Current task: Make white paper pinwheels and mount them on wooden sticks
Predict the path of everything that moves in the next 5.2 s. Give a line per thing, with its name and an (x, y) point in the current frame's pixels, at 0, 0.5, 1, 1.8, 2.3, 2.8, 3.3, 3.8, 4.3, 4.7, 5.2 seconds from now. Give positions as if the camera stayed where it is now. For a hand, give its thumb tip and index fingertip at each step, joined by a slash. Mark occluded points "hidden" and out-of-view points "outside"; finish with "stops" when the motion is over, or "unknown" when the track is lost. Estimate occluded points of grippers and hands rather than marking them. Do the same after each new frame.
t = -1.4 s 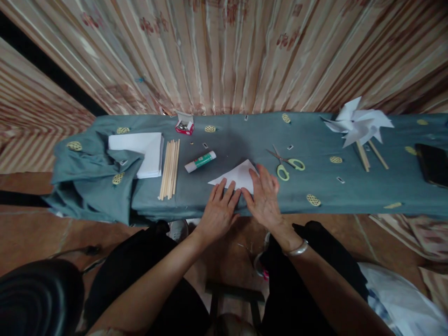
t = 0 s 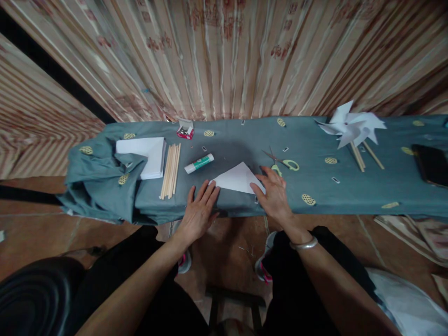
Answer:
white square paper sheet: (240, 178) (241, 178) (243, 180) (245, 183) (238, 188) (238, 184) (236, 186) (235, 185) (236, 185) stops
left hand: (215, 210)/(220, 189) (219, 208)/(221, 185) (226, 200)/(225, 173) (235, 197)/(240, 196) (225, 201)/(227, 200) (240, 214)/(246, 197) (239, 214)/(244, 194) (239, 214)/(243, 194) (236, 213)/(242, 194) (237, 214)/(242, 194) (226, 211)/(236, 195)
right hand: (253, 183)/(254, 177) (256, 182)/(252, 176) (263, 180)/(261, 181) (267, 195)/(252, 184) (259, 194)/(256, 195) (253, 185)/(251, 180) (252, 185)/(249, 185) (252, 185)/(248, 185) (245, 196)/(248, 184) (270, 192)/(270, 180) (254, 207)/(241, 198)

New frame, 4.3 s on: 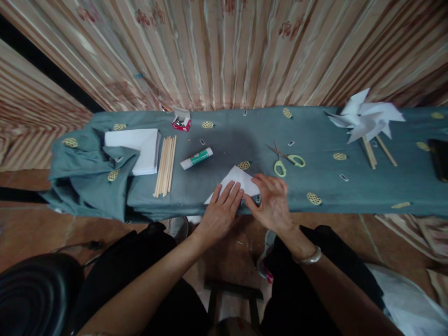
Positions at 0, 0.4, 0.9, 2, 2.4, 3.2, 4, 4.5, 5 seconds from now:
white square paper sheet: (237, 182) (239, 183) (240, 184) (234, 188) (248, 180) (258, 160) (246, 148) (237, 145) (232, 139)
green-handled scissors: (282, 157) (282, 157) (282, 157) (282, 157) (282, 157) (282, 157) (283, 172) (272, 193) (261, 192)
left hand: (235, 211)/(243, 192) (237, 213)/(243, 192) (226, 210)/(236, 193) (215, 191)/(213, 175) (236, 192)/(235, 188) (241, 163)/(237, 167) (226, 153)/(222, 152) (214, 148)/(210, 145) (209, 146)/(206, 143)
right hand: (246, 194)/(249, 181) (273, 190)/(273, 177) (255, 206)/(241, 196) (257, 189)/(251, 185) (273, 180)/(269, 181) (282, 166)/(275, 163) (279, 179)/(290, 173) (275, 203)/(272, 194) (270, 212)/(251, 194)

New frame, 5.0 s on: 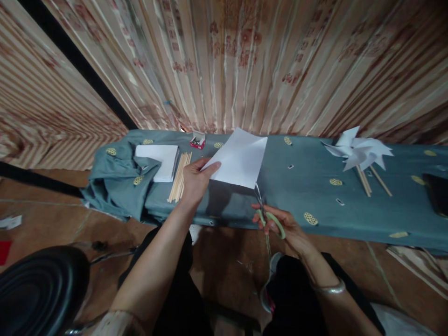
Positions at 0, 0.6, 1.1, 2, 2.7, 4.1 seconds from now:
white square paper sheet: (239, 160) (250, 166) (249, 166) (249, 167) (252, 169) (255, 173)
left hand: (221, 163)/(218, 160) (230, 168)/(228, 164) (230, 169)/(229, 165) (231, 168)/(229, 167) (234, 171)/(232, 168) (238, 175)/(237, 172)

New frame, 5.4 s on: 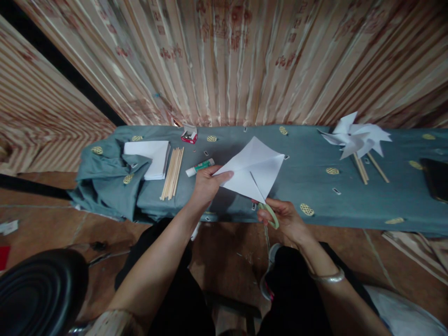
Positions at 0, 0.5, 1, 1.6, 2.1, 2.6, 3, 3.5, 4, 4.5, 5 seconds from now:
white square paper sheet: (251, 168) (252, 169) (236, 162) (253, 202) (273, 167) (243, 165) (228, 153) (235, 156) stops
green-handled scissors: (263, 200) (264, 200) (296, 193) (288, 189) (295, 183) (270, 193) (250, 205) (249, 205) stops
left hand: (235, 174)/(232, 170) (235, 174)/(232, 170) (222, 167)/(219, 165) (246, 191)/(244, 181) (267, 204)/(256, 176) (245, 180)/(238, 174) (234, 167)/(227, 160) (240, 173)/(233, 167) stops
right hand: (256, 212)/(252, 207) (255, 212)/(249, 207) (291, 204)/(281, 196) (277, 199)/(281, 186) (277, 185)/(285, 183) (262, 197)/(260, 194) (247, 221)/(239, 214) (246, 216)/(239, 211) (245, 216)/(240, 211) (243, 218)/(239, 211) (242, 218)/(239, 211)

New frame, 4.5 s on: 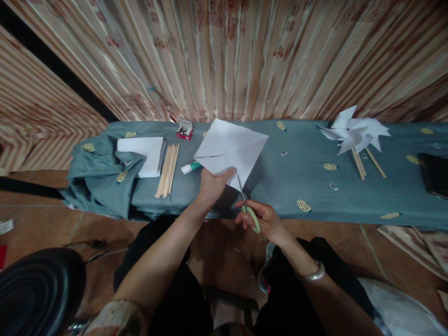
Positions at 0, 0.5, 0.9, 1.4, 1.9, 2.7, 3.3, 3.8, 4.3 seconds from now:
white square paper sheet: (231, 152) (230, 152) (231, 152) (232, 153) (231, 153) (234, 154) (238, 155) (241, 157) (242, 161)
left hand: (236, 169)/(229, 164) (235, 168)/(228, 163) (235, 169)/(228, 163) (237, 170)/(229, 165) (235, 169)/(228, 161) (234, 171)/(230, 165) (237, 173)/(233, 168) (240, 176)/(236, 172) (241, 178)/(237, 174)

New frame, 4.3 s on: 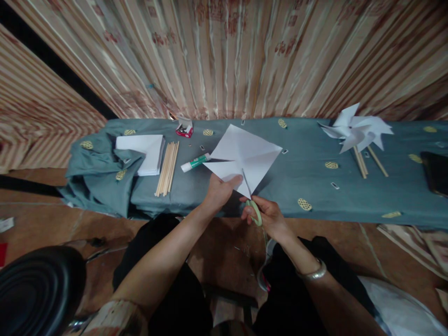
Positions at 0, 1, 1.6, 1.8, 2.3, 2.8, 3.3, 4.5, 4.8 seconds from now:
white square paper sheet: (242, 159) (244, 161) (245, 162) (245, 162) (245, 162) (233, 152) (252, 173) (279, 168) (268, 165)
green-handled scissors: (251, 196) (252, 196) (252, 196) (252, 196) (252, 196) (250, 206) (299, 177) (311, 174) (298, 171)
left hand: (242, 177)/(238, 173) (245, 179)/(239, 177) (245, 180)/(240, 179) (245, 180)/(240, 179) (245, 180)/(240, 178) (235, 169)/(229, 163) (239, 188)/(238, 185) (234, 172)/(229, 164) (259, 185)/(252, 176)
right hand: (241, 206)/(238, 204) (242, 206)/(242, 207) (242, 205)/(242, 208) (242, 206)/(242, 207) (242, 205)/(242, 207) (243, 219)/(242, 209) (300, 177)/(285, 179) (289, 176)/(296, 174) (277, 174)/(284, 173)

